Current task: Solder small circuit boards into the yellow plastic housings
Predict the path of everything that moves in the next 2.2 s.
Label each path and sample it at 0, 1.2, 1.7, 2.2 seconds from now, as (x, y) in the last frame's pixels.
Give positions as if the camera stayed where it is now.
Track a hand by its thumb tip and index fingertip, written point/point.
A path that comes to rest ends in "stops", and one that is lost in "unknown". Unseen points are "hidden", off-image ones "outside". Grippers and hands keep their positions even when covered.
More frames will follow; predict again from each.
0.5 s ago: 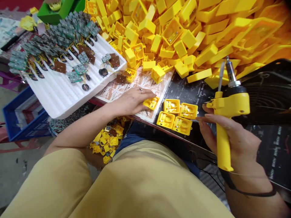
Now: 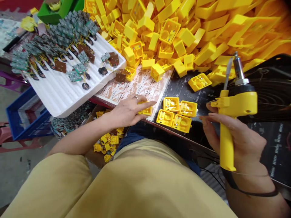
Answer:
yellow plastic housing: (145, 110) (159, 114) (154, 114) (154, 114)
small green circuit board: hidden hidden (123, 33) (157, 102)
left hand: (150, 119)/(156, 104) (165, 120)/(170, 94) (127, 34)/(128, 44) (153, 95)/(158, 96)

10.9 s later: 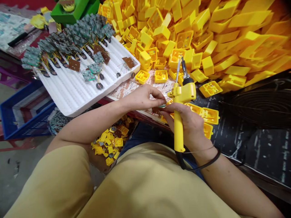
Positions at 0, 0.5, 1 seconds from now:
left hand: (163, 102)/(164, 105) (162, 109)/(161, 111) (162, 107)/(161, 109)

